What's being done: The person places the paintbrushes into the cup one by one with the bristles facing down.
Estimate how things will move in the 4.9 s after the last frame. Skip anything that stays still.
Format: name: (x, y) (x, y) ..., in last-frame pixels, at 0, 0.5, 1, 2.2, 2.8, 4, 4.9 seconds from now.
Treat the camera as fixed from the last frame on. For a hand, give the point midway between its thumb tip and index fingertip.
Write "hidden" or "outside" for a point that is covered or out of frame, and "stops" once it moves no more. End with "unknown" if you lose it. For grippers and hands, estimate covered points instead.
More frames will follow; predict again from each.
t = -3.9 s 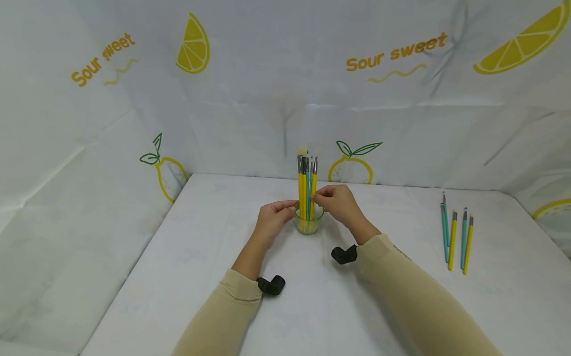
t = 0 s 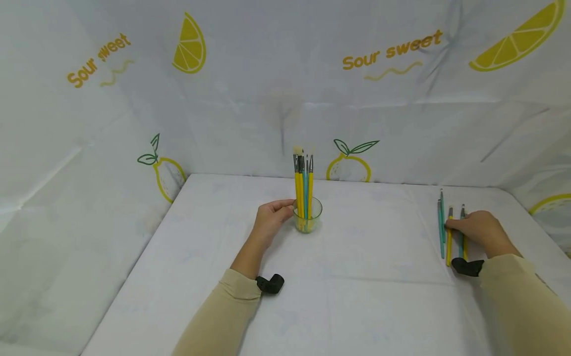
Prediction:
yellow paintbrush with flat tip: hidden hidden (458, 227) (373, 180) (343, 169) (316, 186) (313, 191)

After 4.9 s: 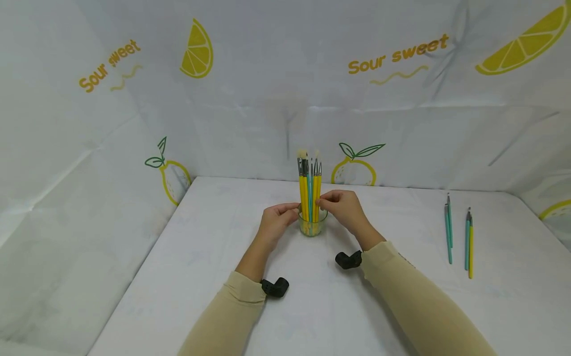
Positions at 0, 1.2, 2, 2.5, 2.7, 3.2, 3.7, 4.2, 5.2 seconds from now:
teal paintbrush with flat tip: (448, 234) (448, 234) (448, 234) (451, 236) (452, 236) (454, 234) (441, 218) (411, 192) (357, 172)
right hand: (324, 201) (387, 191) unknown

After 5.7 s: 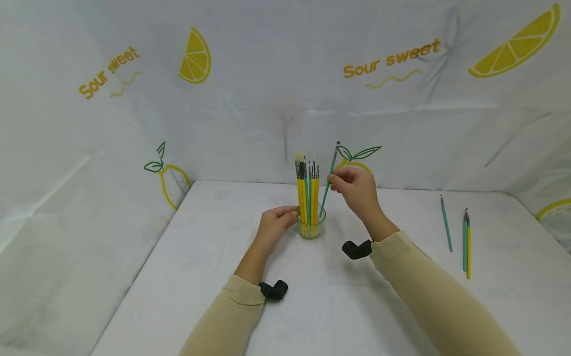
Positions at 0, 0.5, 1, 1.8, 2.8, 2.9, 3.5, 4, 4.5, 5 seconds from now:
teal paintbrush with flat tip: (329, 180) (322, 193) (320, 197) stops
thin teal paintbrush: (446, 223) (446, 223) (446, 223) (446, 223) (446, 223) (446, 223) (441, 221) (436, 218) (415, 211) (396, 206)
right hand: (336, 176) (328, 189) (325, 192) (341, 190) (449, 209) (453, 212) unknown

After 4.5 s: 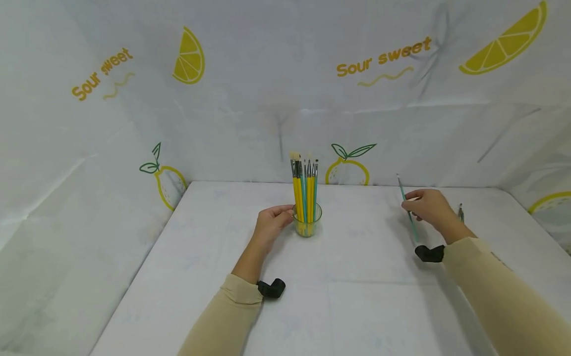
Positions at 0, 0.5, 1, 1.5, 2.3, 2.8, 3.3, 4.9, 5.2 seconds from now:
thin teal paintbrush: (408, 208) (389, 203) (362, 191) (345, 171) (317, 194) stops
right hand: (412, 202) (394, 198) (370, 190) (351, 173) (324, 195) (322, 199) (322, 198) (476, 228) unknown

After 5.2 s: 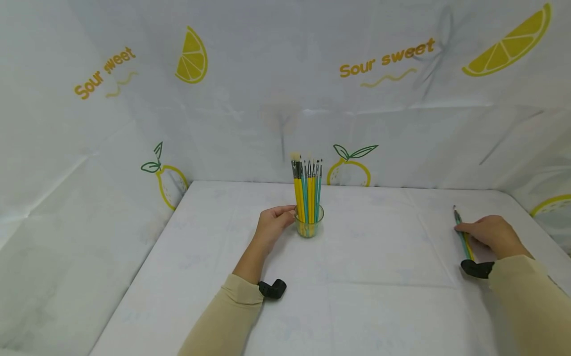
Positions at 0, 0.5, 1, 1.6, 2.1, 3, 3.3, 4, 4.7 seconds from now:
teal paintbrush with pointed tip: (461, 236) (462, 235) (463, 234) (424, 206) (399, 189) (346, 168) (333, 173) (322, 189) (321, 193)

